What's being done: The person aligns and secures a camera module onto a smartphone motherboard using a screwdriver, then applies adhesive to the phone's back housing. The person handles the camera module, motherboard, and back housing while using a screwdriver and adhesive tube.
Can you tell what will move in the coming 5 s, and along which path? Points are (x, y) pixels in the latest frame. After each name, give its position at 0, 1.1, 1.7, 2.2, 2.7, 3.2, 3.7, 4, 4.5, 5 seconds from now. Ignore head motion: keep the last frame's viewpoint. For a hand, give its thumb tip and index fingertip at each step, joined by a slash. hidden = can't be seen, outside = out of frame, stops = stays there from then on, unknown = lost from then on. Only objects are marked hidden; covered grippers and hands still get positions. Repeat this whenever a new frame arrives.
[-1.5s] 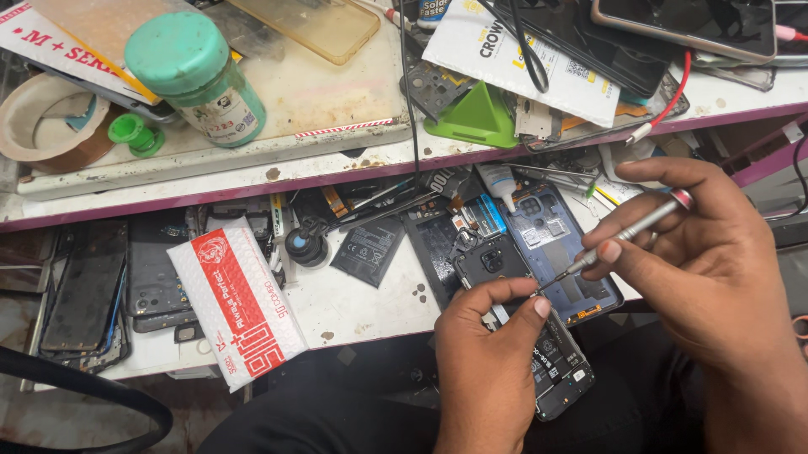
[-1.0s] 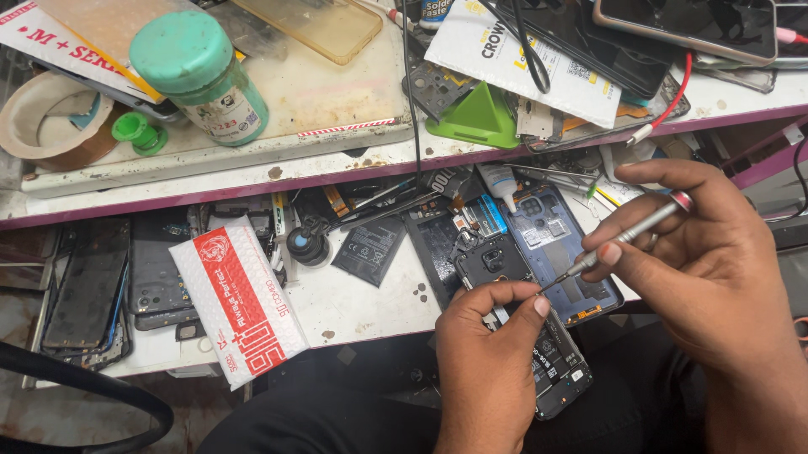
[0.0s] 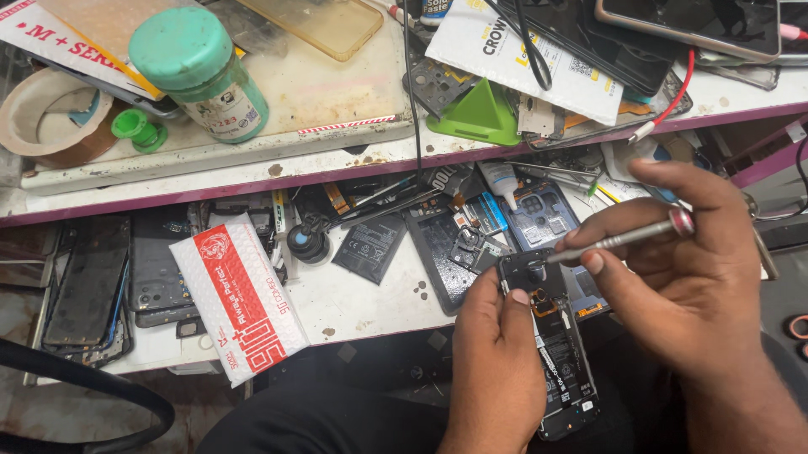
opened black smartphone: (549, 344) (544, 345) (537, 345) (538, 326) (517, 317) (526, 330) (519, 326) (520, 326) (538, 331) (534, 332)
silver screwdriver with red cap: (615, 241) (572, 258) (565, 255) (628, 220) (596, 247) (616, 239) (612, 239) stops
left hand: (518, 289)/(527, 261) (515, 295)/(513, 268) (508, 299)/(513, 266) (507, 292)/(502, 250) (509, 294)/(458, 233) (552, 312)/(536, 274) (541, 302)/(535, 286) (544, 299)/(535, 291) (531, 291)/(532, 288) (523, 290)/(523, 288)
right hand: (595, 254)/(646, 160) (562, 272)/(557, 228) (553, 265)/(559, 221) (617, 220)/(646, 162) (584, 250)/(593, 208) (609, 234)/(615, 183) (613, 231)/(619, 182) (610, 234)/(614, 184) (600, 230)/(614, 188) (594, 236)/(614, 191)

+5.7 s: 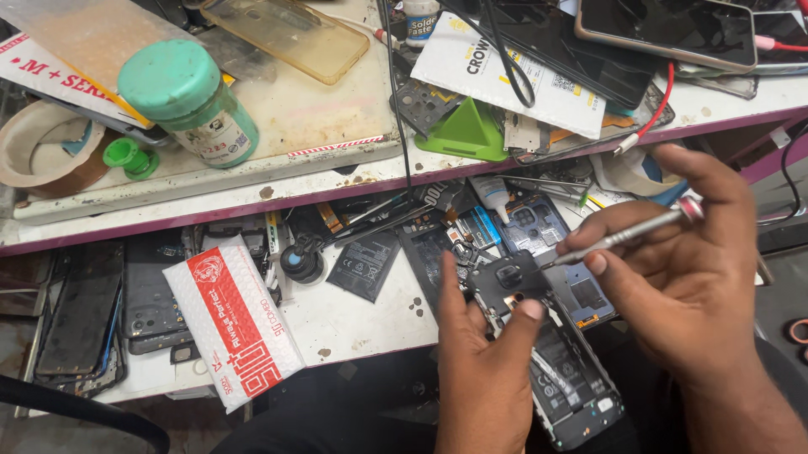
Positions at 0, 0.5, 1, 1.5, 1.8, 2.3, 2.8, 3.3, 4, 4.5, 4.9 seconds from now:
opened black smartphone: (545, 349) (545, 357) (544, 357) (539, 361) (541, 362) (535, 362) (540, 368) (531, 354) (523, 352) (535, 355) (528, 352)
silver screwdriver with red cap: (616, 240) (596, 248) (590, 251) (581, 256) (573, 257) (573, 250) (563, 258) (610, 232) (621, 242) (616, 256) (609, 256)
left hand: (534, 301)/(460, 251) (515, 311)/(513, 267) (516, 310)/(511, 267) (515, 316)/(511, 272) (515, 320)/(506, 273) (511, 318)/(499, 269) (512, 325)/(503, 277) (506, 309)/(461, 258) (539, 336)/(532, 330) (563, 330)/(552, 309) (548, 327)/(544, 320)
right hand: (599, 251)/(663, 153) (577, 265)/(626, 184) (571, 273)/(605, 196) (559, 261)/(589, 213) (560, 269)/(569, 237) (561, 256)/(577, 226) (546, 271)/(562, 230) (588, 236)/(608, 164) (613, 240)/(627, 169) (616, 258)/(623, 177) (603, 261)/(611, 181)

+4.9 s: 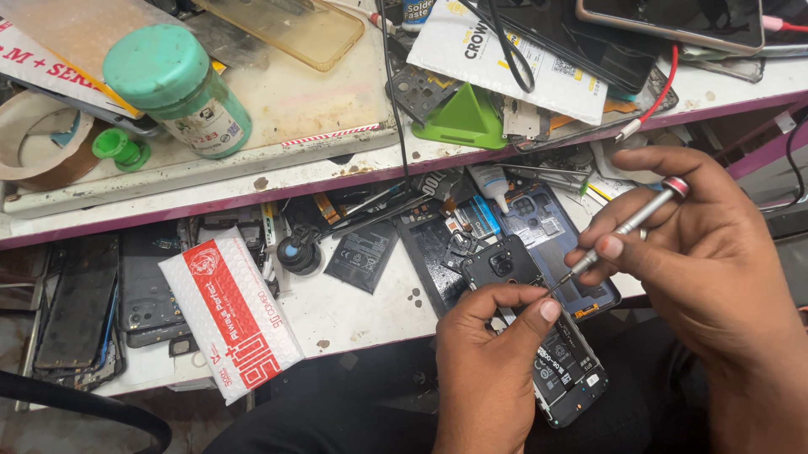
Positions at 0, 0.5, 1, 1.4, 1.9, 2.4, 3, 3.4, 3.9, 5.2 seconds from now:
opened black smartphone: (534, 333) (531, 334) (530, 338) (529, 340) (531, 342) (547, 351) (552, 356) (553, 362) (552, 369) (538, 351)
silver screwdriver with red cap: (616, 236) (609, 245) (617, 241) (616, 245) (613, 250) (630, 227) (605, 235) (601, 243) (601, 238) (593, 239)
left hand: (555, 308)/(550, 301) (550, 309)/(544, 305) (546, 313)/(544, 304) (549, 310)/(547, 304) (551, 317)/(548, 310) (529, 318)/(474, 254) (533, 325)/(505, 260) (533, 329)/(506, 267) (532, 329)/(506, 269) (539, 322)/(496, 257)
right hand: (610, 241)/(619, 160) (602, 271)/(615, 165) (605, 258)/(637, 154) (604, 261)/(636, 157) (601, 274)/(620, 168) (606, 250)/(678, 149) (587, 260)/(630, 173) (590, 257)/(611, 223) (590, 243)/(610, 209) (584, 246)/(601, 195)

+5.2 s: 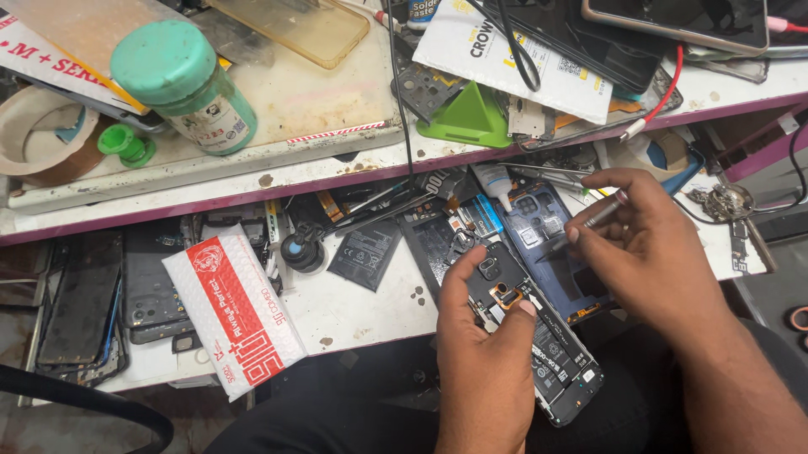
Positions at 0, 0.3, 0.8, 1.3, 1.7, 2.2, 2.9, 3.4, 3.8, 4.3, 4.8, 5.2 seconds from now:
opened black smartphone: (528, 334) (529, 334) (534, 333) (530, 328) (537, 325) (536, 322) (542, 334) (540, 334) (549, 343) (526, 320) (527, 321) (537, 322)
silver screwdriver with red cap: (583, 228) (597, 222) (616, 234) (614, 231) (614, 237) (610, 224) (591, 233) (586, 230) (580, 236) (596, 228) (604, 223) (620, 227)
left hand: (529, 306)/(489, 245) (532, 307)/(517, 274) (553, 300)/(546, 277) (542, 295)/(543, 291) (552, 299)/(516, 243) (523, 300)/(457, 243) (529, 305)/(486, 245) (528, 306)/(485, 244) (535, 309)/(496, 253) (526, 292)/(447, 242) (542, 295)/(533, 266) (562, 294)/(556, 284)
right hand: (575, 235)/(591, 185) (589, 223)/(610, 173) (617, 225)/(623, 170) (602, 231)/(615, 171) (610, 250)/(627, 162) (597, 244)/(641, 161) (586, 246)/(596, 205) (571, 235)/(597, 191) (567, 250)/(575, 189) (578, 238)/(592, 186) (596, 227)/(610, 163) (614, 231)/(627, 163)

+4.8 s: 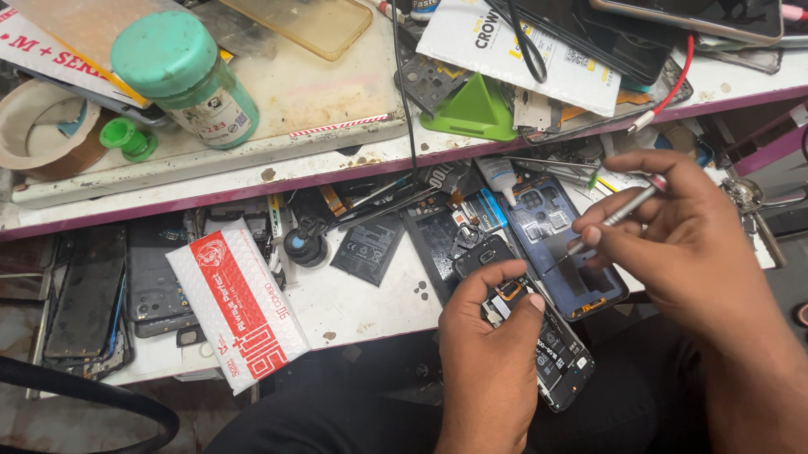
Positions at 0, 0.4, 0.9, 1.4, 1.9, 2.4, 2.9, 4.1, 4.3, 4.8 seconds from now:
opened black smartphone: (524, 324) (534, 326) (529, 321) (541, 329) (541, 327) (541, 333) (542, 339) (535, 342) (532, 333) (538, 332)
silver screwdriver with red cap: (603, 226) (619, 229) (609, 239) (627, 215) (608, 220) (593, 228) (599, 228) (581, 232) (618, 207) (581, 215)
left hand: (539, 299)/(531, 268) (559, 297)/(553, 287) (552, 295)/(551, 291) (523, 295)/(456, 237) (521, 292)/(470, 239) (524, 296)/(475, 239) (523, 297)/(479, 240) (515, 297)/(471, 246) (512, 299)/(455, 235) (513, 297)/(464, 236)
right hand: (595, 229)/(610, 164) (613, 234)/(627, 164) (594, 260)/(603, 165) (612, 236)/(665, 139) (596, 242)/(632, 150) (576, 244)/(600, 175) (596, 232)/(598, 194) (573, 241)/(585, 193) (602, 207)/(631, 144) (577, 216)/(591, 166)

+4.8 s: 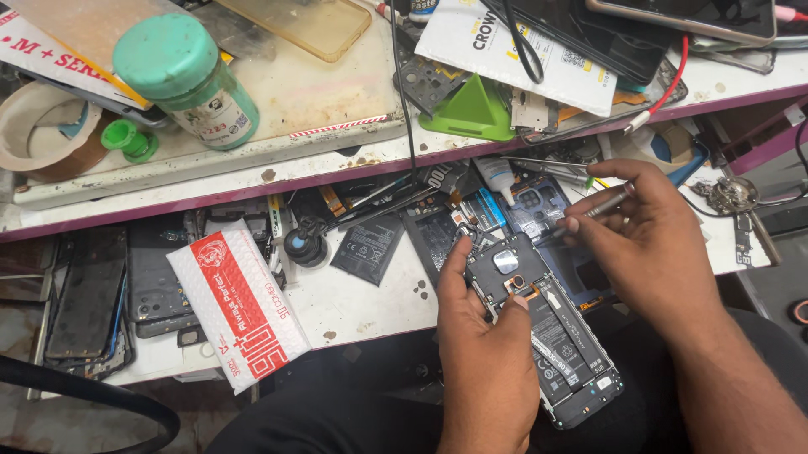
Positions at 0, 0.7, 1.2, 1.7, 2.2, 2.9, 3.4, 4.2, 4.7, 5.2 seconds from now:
silver screwdriver with red cap: (583, 217) (635, 202) (629, 224) (628, 226) (626, 227) (607, 232) (580, 245) (580, 235) (585, 233) (633, 221)
left hand: (519, 297)/(470, 238) (529, 304)/(473, 239) (554, 293)/(551, 278) (553, 287)/(558, 286) (548, 286)/(552, 282) (530, 294)/(466, 232) (521, 298)/(485, 239) (531, 314)/(478, 241) (531, 317)/(474, 239) (527, 307)/(466, 227)
right hand: (579, 218)/(592, 169) (621, 196)/(654, 144) (620, 223)/(645, 147) (621, 224)/(642, 149) (612, 228)/(639, 154) (592, 254)/(632, 152) (569, 265)/(573, 186) (566, 253)/(567, 205) (574, 249)/(587, 182) (627, 221)/(637, 166)

